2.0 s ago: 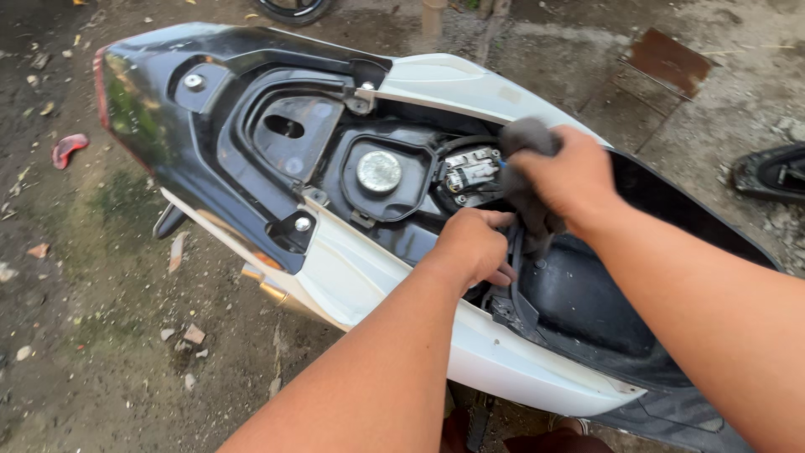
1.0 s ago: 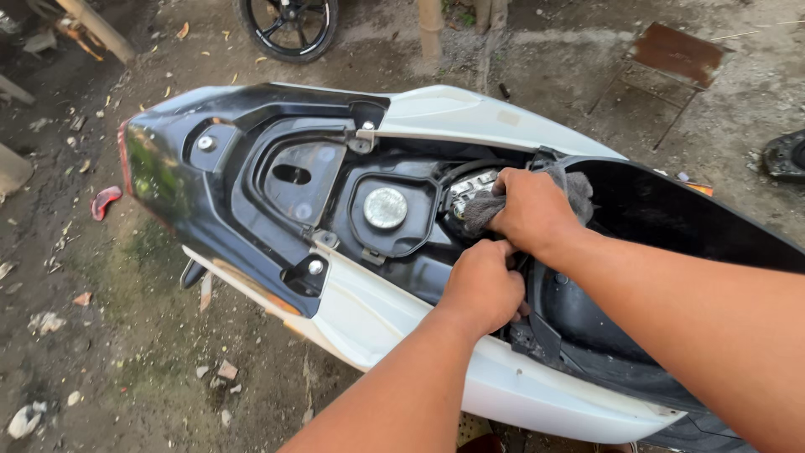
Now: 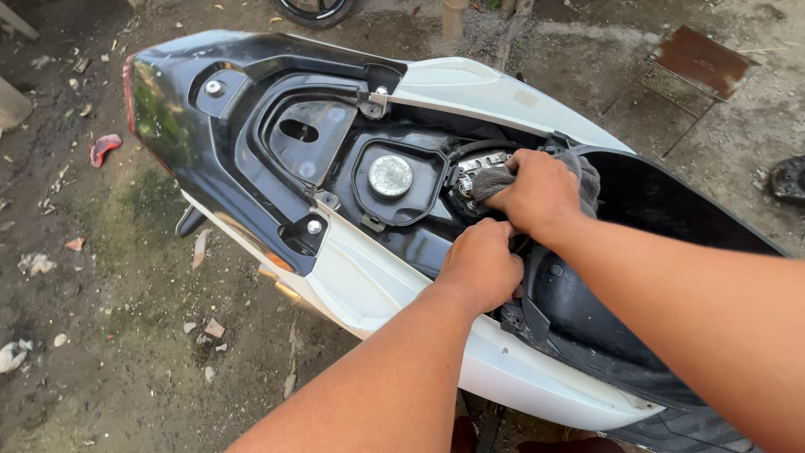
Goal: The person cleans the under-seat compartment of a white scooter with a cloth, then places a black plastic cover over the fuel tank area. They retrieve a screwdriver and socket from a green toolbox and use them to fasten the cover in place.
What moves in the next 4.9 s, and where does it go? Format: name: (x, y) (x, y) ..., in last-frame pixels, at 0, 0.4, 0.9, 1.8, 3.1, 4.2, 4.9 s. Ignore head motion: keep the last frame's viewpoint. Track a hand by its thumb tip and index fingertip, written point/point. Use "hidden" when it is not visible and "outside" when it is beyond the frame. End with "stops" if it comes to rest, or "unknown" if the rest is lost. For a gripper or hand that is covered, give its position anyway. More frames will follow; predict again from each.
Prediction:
gray cloth glove: (501, 182) (535, 183) (503, 179) (564, 262) (537, 230) (538, 244) (557, 241)
left hand: (508, 264)/(516, 240) (507, 262)/(523, 225) (507, 268)/(522, 251) (511, 246)/(506, 231) (514, 249)/(504, 244) (509, 231)/(495, 229) (508, 232)/(504, 240)
right hand: (494, 201)/(513, 169) (515, 178)/(518, 171) (495, 197)/(512, 173) (539, 212)/(541, 201) (515, 215)/(521, 204) (512, 219)/(521, 200) (516, 219)/(542, 203)

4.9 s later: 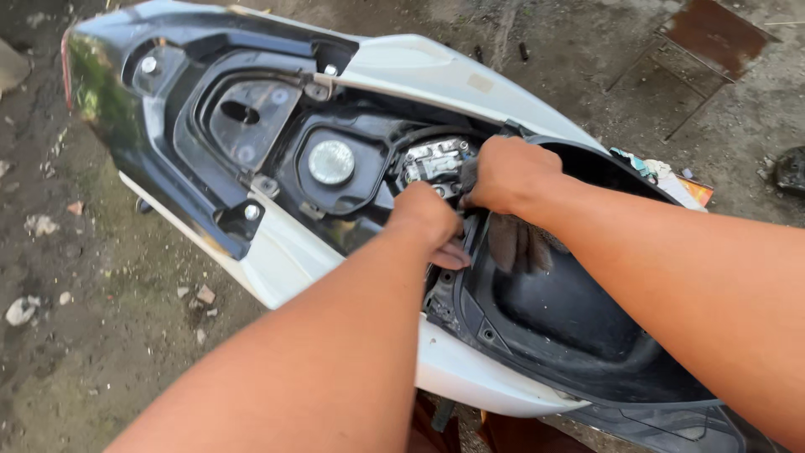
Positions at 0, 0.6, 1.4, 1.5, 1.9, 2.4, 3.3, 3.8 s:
gray cloth glove: (513, 234) (504, 233) (526, 250) (523, 242) (520, 232) (523, 253) (534, 236) (564, 247)
left hand: (460, 225)/(458, 233) (453, 222)/(452, 227) (463, 230)/(457, 239) (465, 230)/(456, 244) (459, 239)/(455, 215) (465, 243)/(460, 223) (462, 222)/(458, 249) (482, 233)/(479, 239)
right hand: (470, 210)/(501, 193) (464, 209)/(483, 191) (467, 218)/(494, 182) (464, 220)/(491, 188) (471, 219)/(493, 188) (470, 219)/(503, 193) (472, 214)/(488, 217) (489, 219)/(506, 220)

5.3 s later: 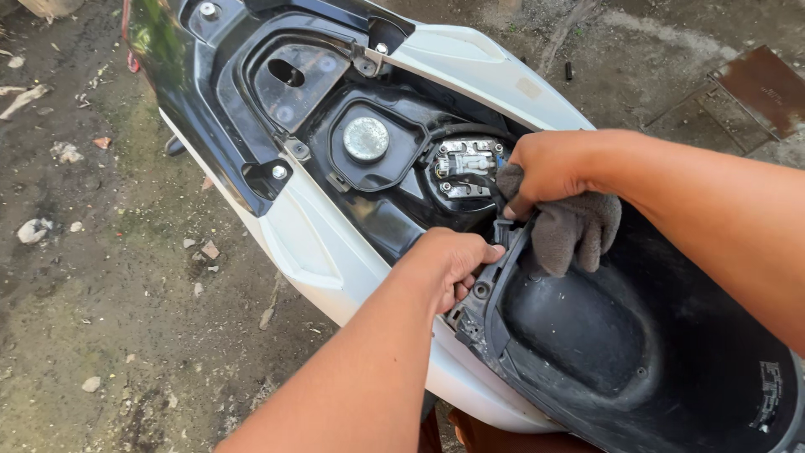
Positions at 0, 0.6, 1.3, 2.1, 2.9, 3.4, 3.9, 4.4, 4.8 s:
gray cloth glove: (569, 224) (553, 230) (562, 247) (506, 306) (496, 323) (427, 267) (425, 270) (438, 324) (438, 324)
black plastic storage bin: (635, 315) (635, 315) (635, 315) (635, 315) (635, 315) (635, 315) (635, 315) (635, 315) (591, 305)
left hand: (501, 252)/(486, 265) (498, 246)/(483, 260) (439, 266)/(449, 275) (480, 239)/(481, 204) (479, 205)/(471, 217) (457, 209)/(465, 210) (463, 211)/(474, 211) (453, 207)/(461, 202) (453, 202)/(464, 198)
right hand: (510, 224)/(517, 216) (500, 199)/(502, 196) (542, 194)/(541, 186) (504, 320)/(495, 258) (537, 343)/(520, 321) (455, 344)/(455, 286) (451, 337)/(456, 292) (516, 342)/(542, 351) (447, 285)/(484, 263)

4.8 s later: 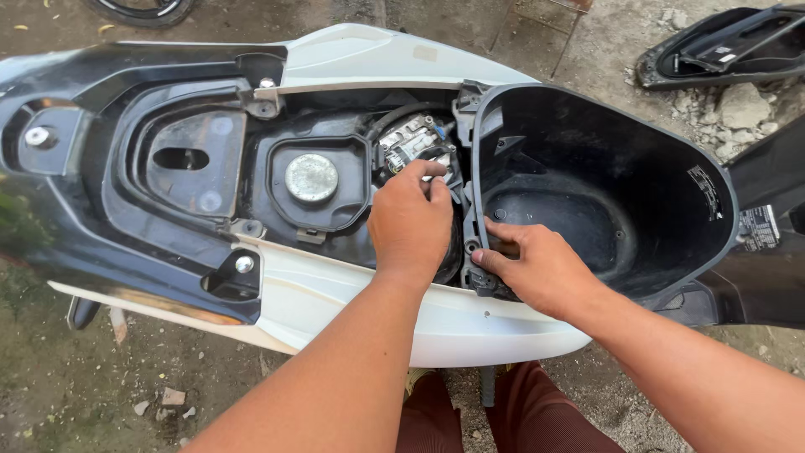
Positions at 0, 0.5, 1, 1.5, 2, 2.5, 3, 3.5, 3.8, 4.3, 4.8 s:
black plastic storage bin: (596, 198) (599, 192) (599, 197) (599, 180) (609, 186) (613, 190) (615, 190) (610, 191) (611, 193) (610, 194) (611, 203)
left hand: (438, 180)/(442, 173) (439, 267)/(430, 278) (441, 278)/(453, 294) (472, 273)/(490, 261) (498, 262)/(502, 259) (482, 252)/(479, 244) (478, 254)/(486, 253) (476, 251)/(490, 258) (494, 223)/(493, 254) (484, 225)/(485, 247) (479, 189)/(467, 189)
right hand: (474, 256)/(484, 220) (504, 275)/(498, 254) (518, 291)/(533, 289) (480, 261)/(499, 256) (494, 271)/(511, 263) (487, 271)/(519, 237) (485, 273)/(503, 258) (483, 267)/(493, 263) (482, 268)/(493, 255) (489, 270)/(496, 241) (497, 268)/(500, 244)

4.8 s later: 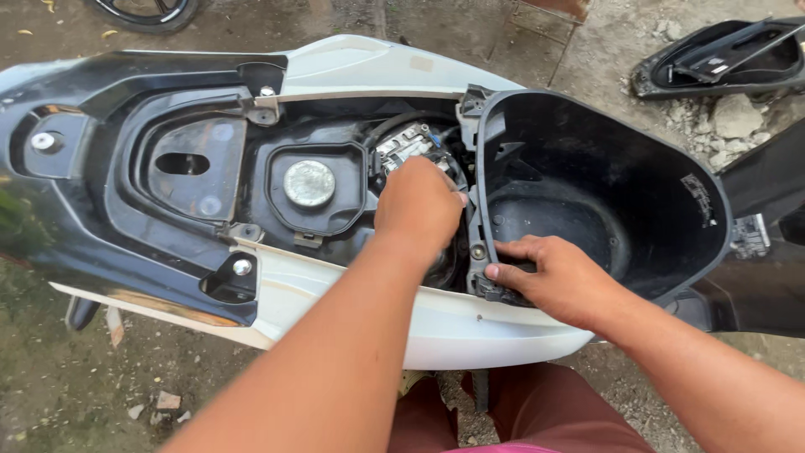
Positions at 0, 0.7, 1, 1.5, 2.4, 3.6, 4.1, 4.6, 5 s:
black plastic storage bin: (596, 201) (582, 192) (590, 193) (588, 195) (576, 188) (593, 211) (604, 219) stops
left hand: (466, 193)/(454, 193) (466, 251)/(444, 233) (463, 282)/(473, 264) (445, 303)/(438, 289) (442, 294)/(444, 296) (466, 303)/(447, 292) (465, 306)/(447, 308) stops
right hand: (487, 270)/(490, 246) (489, 292)/(491, 267) (490, 282)/(496, 263) (473, 303)/(483, 251) (473, 261)/(479, 250) (468, 267)/(477, 251) (465, 263)/(474, 241) (468, 266)/(481, 247) (492, 277)/(489, 261)

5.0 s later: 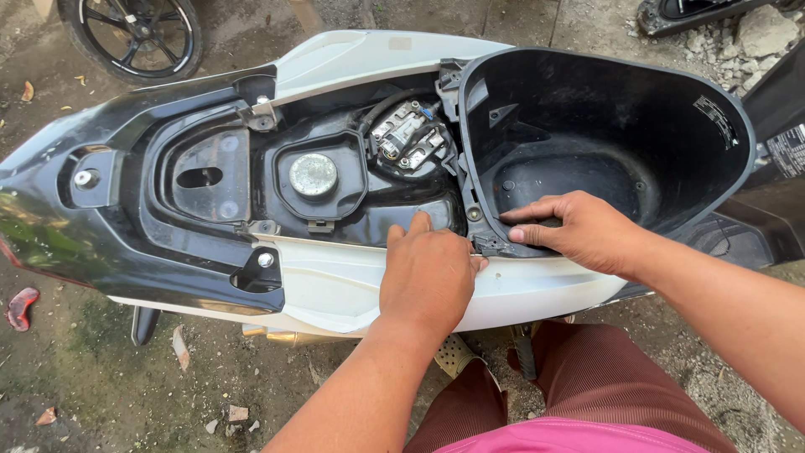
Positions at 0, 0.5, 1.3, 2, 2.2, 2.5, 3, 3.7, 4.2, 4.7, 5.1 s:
gray cloth glove: hidden hidden (554, 207) (554, 207) (554, 207) (554, 207) (554, 207) (554, 207) (533, 151) (493, 84) (497, 72)
left hand: (484, 262)/(466, 267) (480, 261)/(470, 251) (463, 256)/(465, 249) (464, 261)/(464, 260) (478, 261)/(484, 244) (484, 268)/(483, 256) (456, 261)/(461, 217) (448, 169)/(448, 152) (414, 77)/(406, 71) (428, 67)/(432, 68) (430, 69)/(434, 69)
right hand: (508, 235)/(505, 222) (505, 248)/(506, 234) (524, 257)/(510, 241) (531, 264)/(521, 243) (520, 261)/(507, 237) (551, 280)/(535, 248) (547, 281)/(538, 246) (549, 244)/(542, 229) (500, 116)/(497, 90) (458, 73)/(453, 57) (457, 75)/(458, 61)

